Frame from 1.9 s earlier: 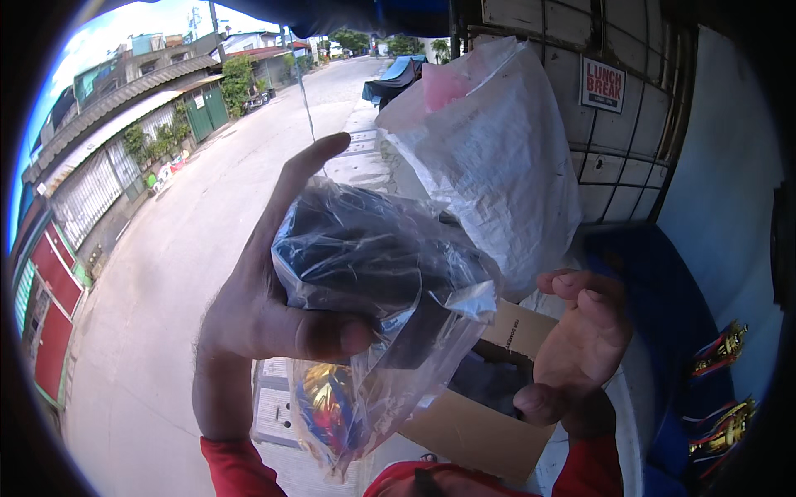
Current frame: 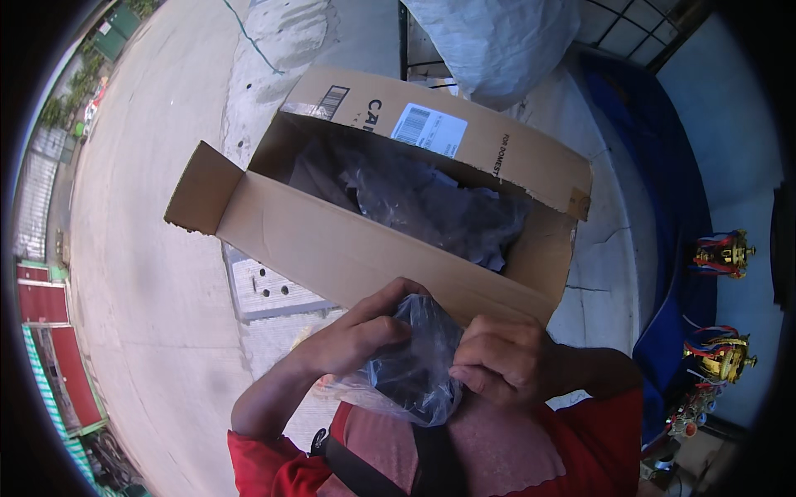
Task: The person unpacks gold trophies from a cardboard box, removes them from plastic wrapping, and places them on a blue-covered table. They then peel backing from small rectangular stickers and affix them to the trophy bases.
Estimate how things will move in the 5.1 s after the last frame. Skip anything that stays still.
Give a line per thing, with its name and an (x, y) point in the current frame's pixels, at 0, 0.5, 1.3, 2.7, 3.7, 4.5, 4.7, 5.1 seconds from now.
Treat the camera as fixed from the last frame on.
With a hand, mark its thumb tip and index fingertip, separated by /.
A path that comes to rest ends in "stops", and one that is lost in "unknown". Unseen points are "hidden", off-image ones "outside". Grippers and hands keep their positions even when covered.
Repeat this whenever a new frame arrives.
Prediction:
large gold trophy with ribbons and black base: (386, 373) (387, 364) (392, 376) (344, 394) (389, 388) (335, 378) stops
clear plastic bag: (404, 367) (410, 355) (417, 375) (368, 389) (401, 382) (353, 375) (353, 374) (364, 367)
left hand: (401, 332)/(431, 296) (403, 329)/(429, 294) (423, 335)/(439, 305) (376, 318)/(368, 310) (399, 360)/(416, 312) (397, 302)/(398, 290) (398, 301)/(396, 292) (392, 296)/(397, 289)
right hand: (457, 393)/(462, 355) (475, 346)/(475, 339) (459, 400)/(440, 342) (422, 384)/(423, 365) (433, 400)/(427, 396) (418, 378)/(417, 358) (417, 377)/(413, 347) (440, 401)/(454, 383)

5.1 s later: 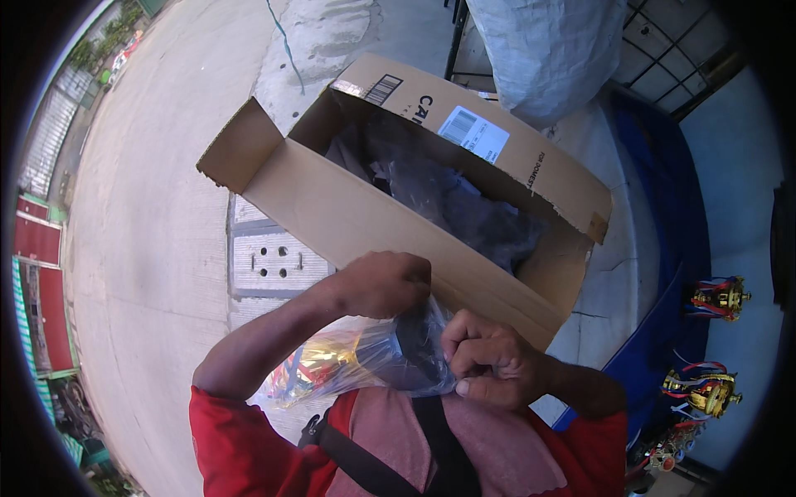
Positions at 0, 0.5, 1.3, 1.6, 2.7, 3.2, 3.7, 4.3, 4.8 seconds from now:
large gold trophy with ribbons and black base: (348, 360) (392, 373) (409, 388) (413, 389) (415, 381) (412, 379) (398, 372) (393, 363) (394, 364)
clear plastic bag: (379, 357) (418, 358) (436, 371) (432, 371) (433, 356) (428, 357) (424, 354) (420, 348) (415, 351)
small scrap of clear plastic: hidden (497, 340) (504, 370) (506, 357) (502, 340) (504, 330) (560, 239) (532, 252) (517, 294)
left hand: (416, 289)/(419, 284) (418, 367)/(450, 319) (408, 361)/(430, 360) (401, 364)/(416, 375) (400, 373)/(425, 369) (405, 355)/(401, 363) (349, 332)/(351, 346) (347, 334)/(354, 346) (359, 335)/(364, 343)
right hand: (455, 398)/(472, 380) (503, 336)/(527, 327) (491, 347)/(511, 336) (488, 337)/(508, 325) (488, 321)/(521, 306) (493, 306)/(527, 290) (563, 257)/(563, 243) (520, 267)/(520, 253) (512, 297)/(517, 283)

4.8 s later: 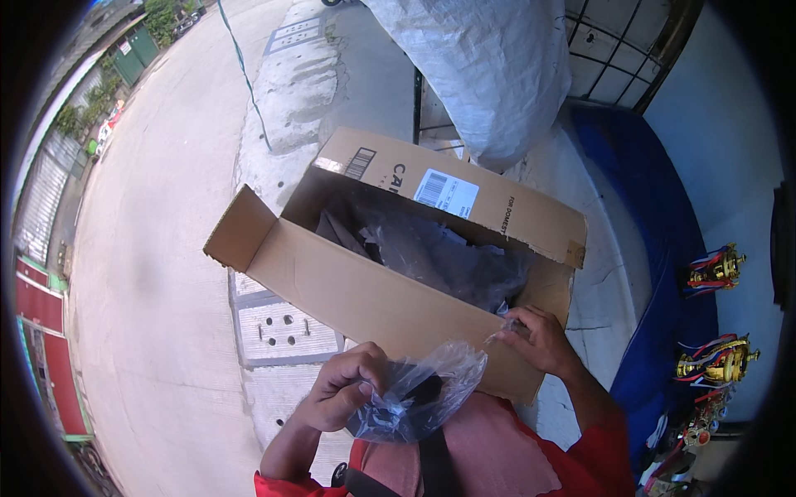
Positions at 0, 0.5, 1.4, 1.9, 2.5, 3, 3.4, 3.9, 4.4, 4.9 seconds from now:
large gold trophy with ribbons and black base: (404, 408) (401, 402) (395, 396) (386, 388) (381, 392) (395, 439) outside (723, 275) (707, 228) (701, 247)
clear plastic bag: (420, 394) (420, 395) (407, 387) (397, 385) (402, 381) (440, 467) outside (741, 318) (715, 238) (712, 247)
small scrap of clear plastic: (510, 328) (560, 256) outside hidden hidden hidden hidden hidden hidden hidden
left hand: (370, 388)/(376, 394) (374, 374)/(383, 379) (364, 370)/(373, 372) (374, 393)/(353, 361) (380, 401)/(371, 380) (317, 478)/(322, 469) unknown
right hand: (505, 331)/(509, 318) (547, 252)/(542, 251) outside outside outside (465, 62)/(476, 68) (444, 398)/(431, 416) (673, 289)/(648, 278) (687, 299)/(690, 265) (754, 284)/(747, 235)

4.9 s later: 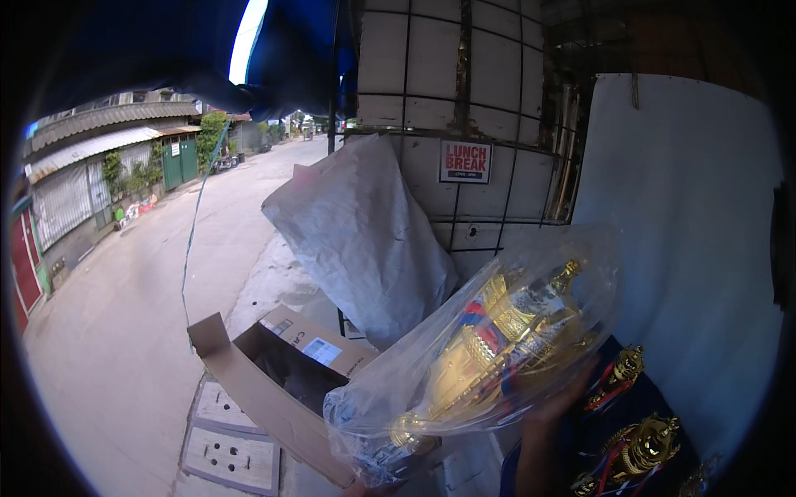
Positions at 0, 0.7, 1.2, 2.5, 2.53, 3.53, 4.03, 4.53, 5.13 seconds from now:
large gold trophy with ribbons and black base: (491, 360) (456, 370) (431, 381) (404, 305) (426, 310) (606, 354) (604, 360) (611, 402) (627, 379)
clear plastic bag: (485, 354) (499, 351) (588, 313) hidden hidden (342, 403) stops
blue table cloth: (597, 416) (597, 416) (597, 416) (597, 416) (597, 416) (562, 392) (526, 403) (546, 377) (515, 397)
left hand: (381, 439)/(404, 426) (344, 431)/(370, 416) (295, 410)/(320, 391) (376, 413)/(388, 403) (400, 426)/(402, 409) (461, 434)/(458, 438) (420, 477)/(401, 466) (477, 334)/(462, 324) (439, 316)/(432, 303)
right hand: (592, 364)/(563, 327) (556, 293)/(573, 280) (551, 286)/(573, 268) (411, 388)/(439, 340) (429, 391)/(457, 344) (568, 393)/(603, 379) (577, 386)/(596, 380) (564, 415)/(587, 407) (581, 396)/(603, 382)

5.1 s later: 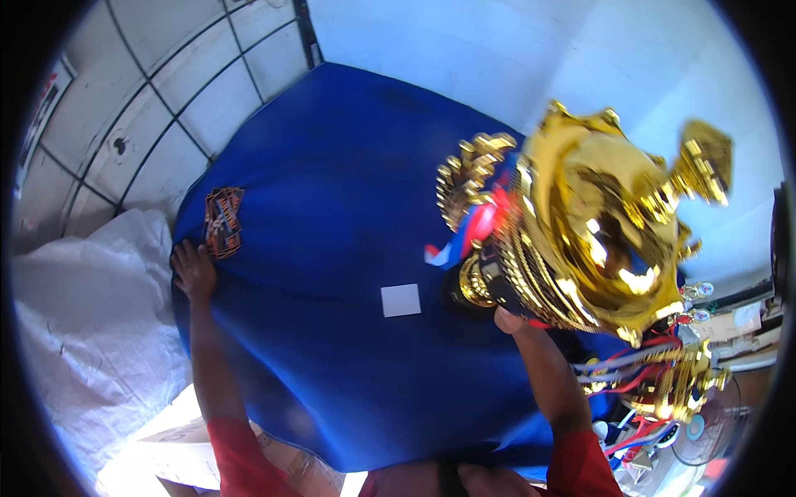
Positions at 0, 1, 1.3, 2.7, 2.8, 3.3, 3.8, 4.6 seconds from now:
large gold trophy with ribbons and black base: (566, 248) (404, 240) (397, 242) (446, 286) (448, 285) (448, 287) (454, 285) (453, 268)
medium gold trophy with ribbons and black base: (665, 383) (665, 383) (647, 310) (631, 294) stops
left hand: (204, 251)/(186, 242) (440, 400)/(418, 319) (433, 393)/(412, 320) (477, 406)/(443, 346) (477, 407)/(444, 345) (466, 404)/(440, 336) (475, 400)/(448, 341) (400, 296)/(398, 278)
right hand: (484, 298)/(521, 281) (571, 309)/(592, 295) (627, 301)/(635, 301) (438, 318)/(458, 287) (443, 316)/(461, 286) (450, 289)/(463, 269) (452, 288)/(477, 269) (507, 271)/(482, 259)

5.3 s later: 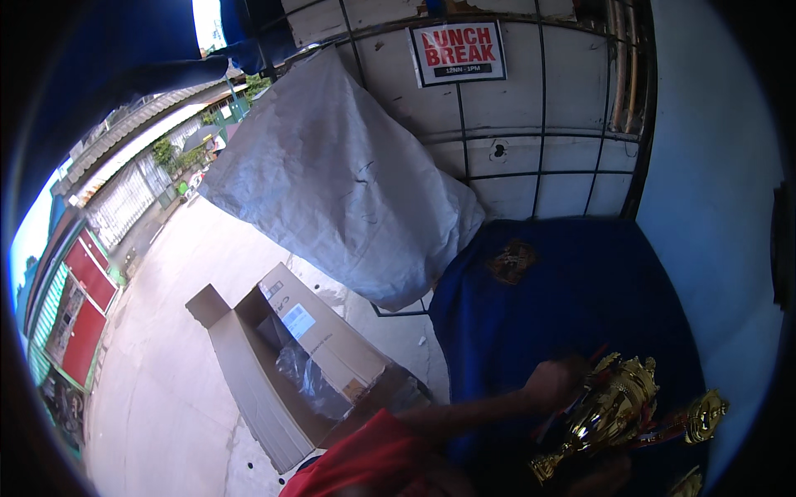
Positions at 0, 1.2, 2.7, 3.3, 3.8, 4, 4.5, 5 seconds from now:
small rectangular sticker with white backing: hidden (571, 470) (557, 467) (562, 472) (561, 474) (562, 474) (558, 482) (572, 478)
left hand: (580, 383)/(584, 376) (581, 455)/(591, 451) (565, 465)/(578, 459) (565, 466)/(582, 457) (564, 468)/(584, 459) (565, 469)/(585, 460) (565, 471)/(576, 467) (573, 475)/(579, 472)
right hand: (624, 456)/(625, 455) (583, 477)/(597, 465) (571, 474)/(588, 461) (568, 479)/(592, 461) (562, 478)/(587, 463) (561, 479)/(585, 464) (556, 483)/(570, 479) (557, 482)/(590, 470)

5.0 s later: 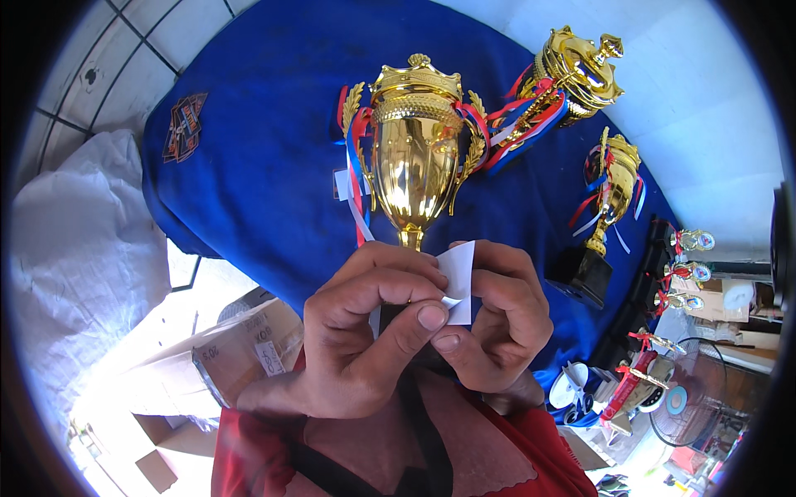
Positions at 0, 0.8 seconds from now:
left hand: (438, 311)/(441, 298) (438, 300)/(438, 278)
right hand: (429, 329)/(458, 274) (476, 312)/(471, 283)

